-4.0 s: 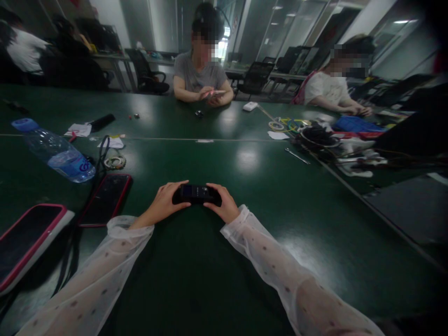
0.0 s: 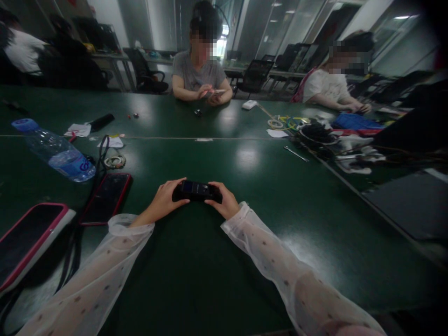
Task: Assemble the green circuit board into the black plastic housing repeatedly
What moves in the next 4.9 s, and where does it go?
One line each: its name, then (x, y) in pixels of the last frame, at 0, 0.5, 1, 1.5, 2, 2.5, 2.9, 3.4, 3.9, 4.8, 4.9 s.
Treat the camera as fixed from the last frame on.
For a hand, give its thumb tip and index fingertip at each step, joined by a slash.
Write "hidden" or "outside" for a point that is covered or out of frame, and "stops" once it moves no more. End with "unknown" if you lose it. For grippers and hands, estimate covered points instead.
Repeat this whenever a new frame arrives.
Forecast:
black plastic housing cover: (198, 191) (217, 177) (214, 182) (214, 183) (215, 183) (218, 177) (204, 186) (198, 190) (199, 190) (217, 183) (216, 183)
right hand: (206, 200)/(209, 184) (219, 186)/(228, 177) (216, 191)/(224, 178) (216, 192)/(222, 177) (216, 191)/(223, 178) (219, 187)/(228, 174) (211, 195)/(214, 177) (205, 200)/(209, 181) (207, 201)/(208, 182) (218, 189)/(226, 179) (217, 191)/(225, 180)

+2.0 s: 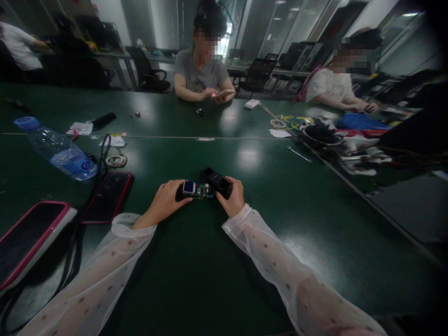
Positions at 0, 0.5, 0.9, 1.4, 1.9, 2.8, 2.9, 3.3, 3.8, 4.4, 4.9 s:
black plastic housing cover: (217, 183) (219, 177) (205, 186) (199, 190) (201, 190) (218, 183) (217, 183) (217, 183) (218, 182) (218, 182) (209, 183)
right hand: (218, 191)/(224, 178) (221, 188)/(230, 174) (212, 195)/(216, 177) (207, 200)/(210, 181) (208, 201)/(210, 182) (220, 190)/(228, 179) (219, 191)/(227, 180) (219, 192)/(225, 177) (220, 191)/(226, 177) (220, 191)/(226, 179) (215, 193)/(220, 175)

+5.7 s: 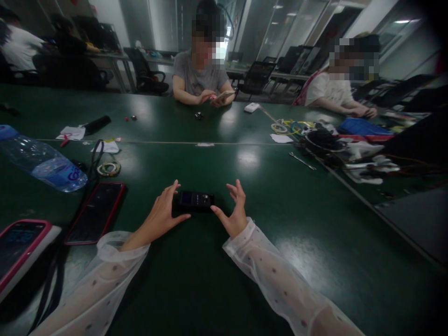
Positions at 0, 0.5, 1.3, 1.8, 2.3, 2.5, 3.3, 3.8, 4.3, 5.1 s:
black plastic housing cover: (196, 202) (198, 203) (205, 199) (219, 192) (217, 195) (216, 195) (215, 195) (216, 195) (216, 195) (219, 189)
left hand: (189, 215)/(178, 180) (187, 211)/(184, 186) (186, 211)/(184, 188) (186, 210)/(185, 191) (186, 210)/(185, 191) (186, 211)/(185, 192) (185, 213)/(184, 193) stops
right hand: (213, 206)/(238, 180) (209, 213)/(214, 186) (210, 210)/(217, 193) (220, 202)/(230, 190) (218, 205)/(225, 189) (218, 205)/(223, 190) (216, 205)/(224, 190) (217, 204)/(224, 191) (216, 204)/(225, 191) (222, 202)/(231, 185)

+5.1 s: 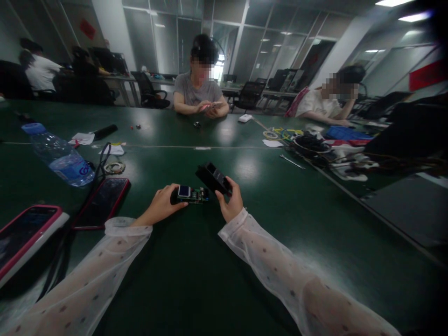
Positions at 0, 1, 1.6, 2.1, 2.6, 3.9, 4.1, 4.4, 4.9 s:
black plastic housing cover: (214, 180) (197, 191) (195, 194) (195, 194) (195, 195) (214, 187) stops
left hand: (187, 203)/(183, 189) (186, 203)/(182, 180) (187, 204)/(185, 183) (187, 204)/(186, 183) (187, 204)/(185, 182) (186, 202)/(184, 186) stops
right hand: (217, 192)/(225, 177) (207, 201)/(205, 182) (205, 204)/(209, 179) (205, 204)/(206, 182) (205, 204)/(205, 186) (215, 197)/(224, 183) (215, 197)/(224, 181) (215, 196)/(223, 182) (215, 196)/(222, 184)

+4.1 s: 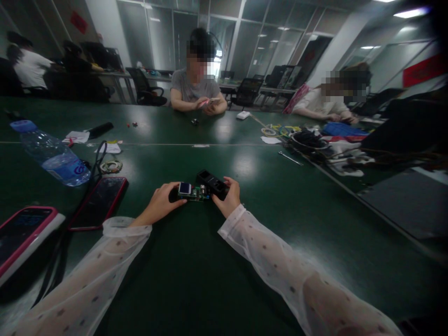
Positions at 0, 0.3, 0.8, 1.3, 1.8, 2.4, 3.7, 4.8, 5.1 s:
black plastic housing cover: (213, 185) (213, 185) (213, 185) (207, 182) (199, 190) (195, 192) (214, 182) (212, 184) (212, 185)
right hand: (214, 195)/(224, 178) (214, 194)/(222, 180) (214, 194)/(221, 182) (213, 192)/(218, 176) (208, 196)/(207, 178) (203, 202)/(207, 180) (216, 190)/(226, 180) (215, 192)/(223, 175) (213, 194)/(220, 179)

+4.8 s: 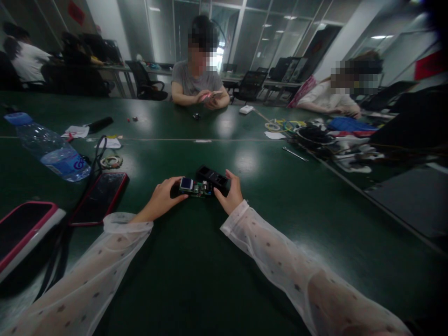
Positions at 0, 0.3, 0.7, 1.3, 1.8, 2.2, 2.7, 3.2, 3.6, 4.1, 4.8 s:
black plastic housing cover: (214, 180) (214, 181) (215, 175) (200, 184) (195, 186) (196, 187) (197, 189) (216, 176) (212, 181) (214, 195) (215, 197)
left hand: (186, 195)/(185, 179) (187, 195)/(185, 178) (186, 195)/(185, 178) (187, 197)/(182, 173) (188, 198)/(181, 171) (188, 198)/(184, 175) (188, 199)/(184, 176) (189, 197)/(185, 182) (188, 200)/(185, 185) (190, 223)/(185, 203) (188, 224)/(183, 204)
right hand: (217, 188)/(226, 170) (215, 190)/(222, 174) (218, 185)/(227, 170) (209, 193)/(210, 175) (209, 193)/(213, 172) (206, 197)/(209, 174) (206, 197)/(208, 180) (217, 185)/(227, 173) (215, 190)/(221, 178) (218, 206)/(224, 191) (218, 208)/(224, 194)

